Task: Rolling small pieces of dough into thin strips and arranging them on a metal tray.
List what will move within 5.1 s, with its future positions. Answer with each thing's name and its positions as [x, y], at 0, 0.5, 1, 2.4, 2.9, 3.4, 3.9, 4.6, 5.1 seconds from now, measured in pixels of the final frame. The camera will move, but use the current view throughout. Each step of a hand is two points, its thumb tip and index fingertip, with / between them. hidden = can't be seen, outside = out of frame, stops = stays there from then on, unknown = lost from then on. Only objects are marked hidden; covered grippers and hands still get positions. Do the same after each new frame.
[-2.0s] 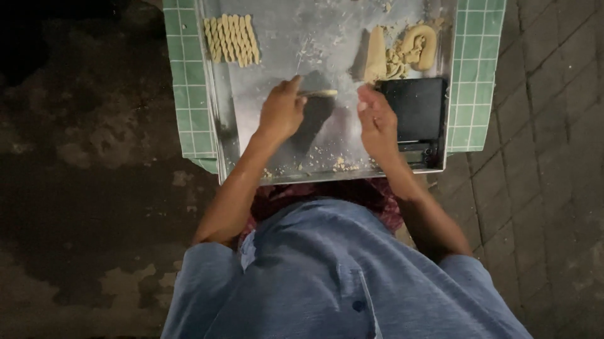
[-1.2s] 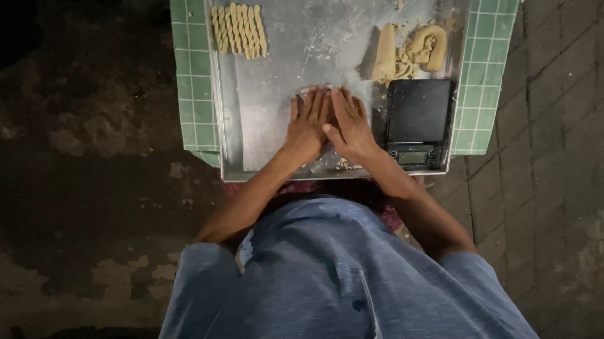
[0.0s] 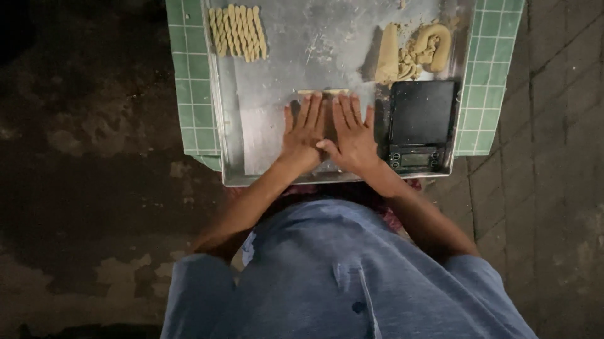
thin dough strip: [323, 91] [324, 89] [325, 100] [305, 93] [317, 102] hidden hidden hidden [326, 100]
left hand: [329, 139]/[325, 102] [325, 126]/[324, 91] [324, 135]/[321, 98] [318, 140]/[290, 101] [319, 140]/[290, 99] [327, 129]/[327, 91] [324, 123]/[322, 86] [328, 140]/[324, 101] [327, 133]/[321, 99]
right hand: [316, 143]/[335, 99] [313, 133]/[330, 88] [315, 138]/[331, 95] [298, 91]/[308, 51] [316, 122]/[331, 77] [319, 128]/[334, 87] [319, 123]/[336, 84] [319, 146]/[336, 99] [315, 141]/[328, 97]

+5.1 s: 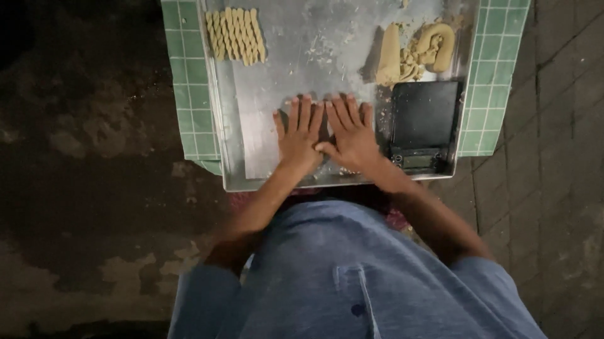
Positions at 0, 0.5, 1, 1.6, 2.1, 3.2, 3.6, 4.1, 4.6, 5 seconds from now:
thin dough strip: [325, 102] [320, 100] [315, 98] [318, 79] [321, 81] [328, 86] [323, 94] [323, 90] [326, 94] [312, 121]
left hand: [326, 135]/[319, 101] [289, 119]/[260, 91] [283, 117]/[262, 92] [280, 114]/[257, 88] [276, 116]/[250, 94] [323, 120]/[321, 84] [319, 135]/[316, 96] [317, 127]/[311, 86] [285, 136]/[259, 102] [272, 130]/[244, 108]
right hand: [314, 144]/[327, 99] [297, 71]/[313, 31] [297, 109]/[306, 70] [272, 53]/[288, 11] [273, 70]/[290, 32] [318, 122]/[335, 82] [314, 141]/[331, 95] [313, 127]/[330, 84] [290, 122]/[309, 77] [278, 134]/[282, 94]

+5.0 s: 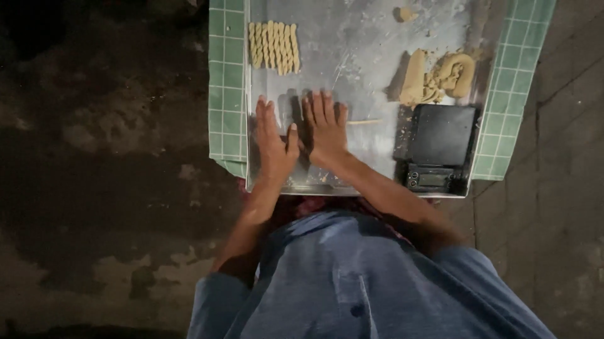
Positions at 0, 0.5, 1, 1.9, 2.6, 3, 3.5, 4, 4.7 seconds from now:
thin dough strip: [333, 123] [336, 118] [348, 107] hidden [334, 111] [358, 121] [361, 131] [347, 111] [346, 93]
left hand: [295, 127]/[272, 102] [296, 128]/[274, 106] [337, 143]/[341, 107] [352, 121]/[332, 84] [330, 146]/[307, 109] [362, 128]/[351, 83] [358, 148]/[345, 100] [341, 140]/[338, 97] [319, 107]/[309, 84]
right hand: [298, 133]/[307, 95] [293, 122]/[312, 83] [334, 141]/[355, 100] [332, 78]/[354, 44] [327, 112]/[350, 72] [359, 115]/[388, 77] [367, 161]/[388, 121] [337, 138]/[358, 98] [377, 111]/[385, 89]

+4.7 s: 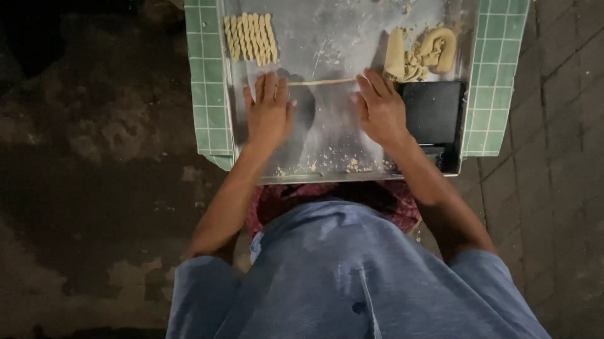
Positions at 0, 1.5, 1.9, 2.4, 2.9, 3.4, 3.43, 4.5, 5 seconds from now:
thin dough strip: [321, 83] [321, 84] [318, 86] [319, 96] [321, 98] [322, 96] [322, 96] [319, 95] [321, 89]
left hand: [297, 99]/[284, 78] [309, 157]/[309, 145] [291, 114]/[285, 115] [320, 119]/[319, 115] [323, 119]/[322, 117] [322, 121]/[320, 118] [322, 121]/[319, 117] [320, 119]/[314, 117] [325, 110]/[317, 104]
right hand: [353, 97]/[357, 75] [337, 131]/[332, 121] [340, 103]/[344, 97] [337, 118]/[335, 115] [336, 124]/[333, 116] [336, 120]/[332, 114] [336, 118]/[333, 111] [332, 83]/[315, 86] [334, 80]/[321, 76]

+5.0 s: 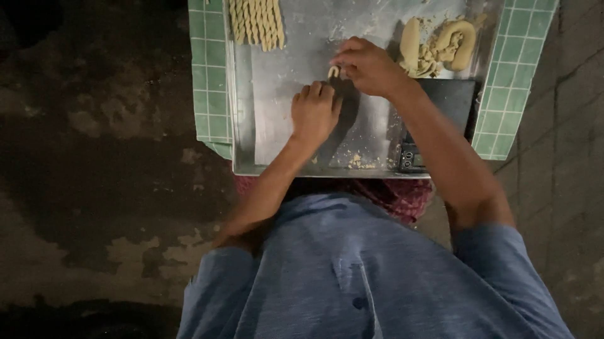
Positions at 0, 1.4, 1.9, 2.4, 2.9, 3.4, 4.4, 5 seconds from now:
thin dough strip: [333, 78] [330, 96] [331, 98] [332, 87] [335, 87] [336, 89] [335, 90] [335, 94]
left hand: [335, 101]/[328, 94] [324, 89]/[322, 77] [325, 92]/[321, 91] [326, 95]/[322, 90] [330, 100]/[326, 87] [331, 100]/[327, 93] [325, 103]/[324, 96] [324, 104]/[324, 96]
right hand: [348, 69]/[334, 64] [345, 76]/[333, 74] [349, 80]/[342, 80] [346, 80]/[337, 79] [348, 81]/[346, 80] [351, 81]/[352, 83] [352, 83]/[347, 84] [354, 89]/[352, 89]

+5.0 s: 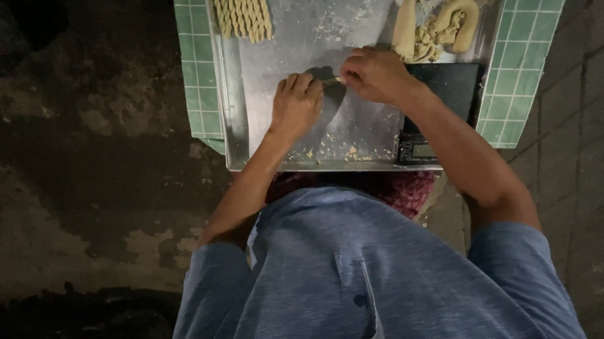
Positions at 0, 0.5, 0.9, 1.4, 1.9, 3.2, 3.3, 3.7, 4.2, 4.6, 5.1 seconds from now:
thin dough strip: [330, 82] [330, 84] [328, 84] [329, 86] [327, 89] [327, 92] [328, 92] [329, 93] [330, 95] [329, 97] [329, 102]
left hand: [319, 92]/[319, 85] [319, 94]/[319, 87] [319, 95]/[319, 87] [312, 97]/[320, 87] [314, 95]/[317, 89] [313, 100]/[318, 93] [315, 102]/[318, 94] [317, 103]/[318, 93] [318, 103]/[317, 96] [315, 103]/[314, 100] [316, 106]/[315, 105]
right hand: [351, 75]/[349, 76] [351, 78]/[349, 79] [344, 78]/[341, 77] [346, 89]/[341, 82] [345, 87]/[340, 85] [342, 92]/[337, 89] [343, 93]/[338, 90] [345, 94]/[339, 91] [345, 97]/[340, 93] [345, 97]/[338, 95] [345, 103]/[340, 100]

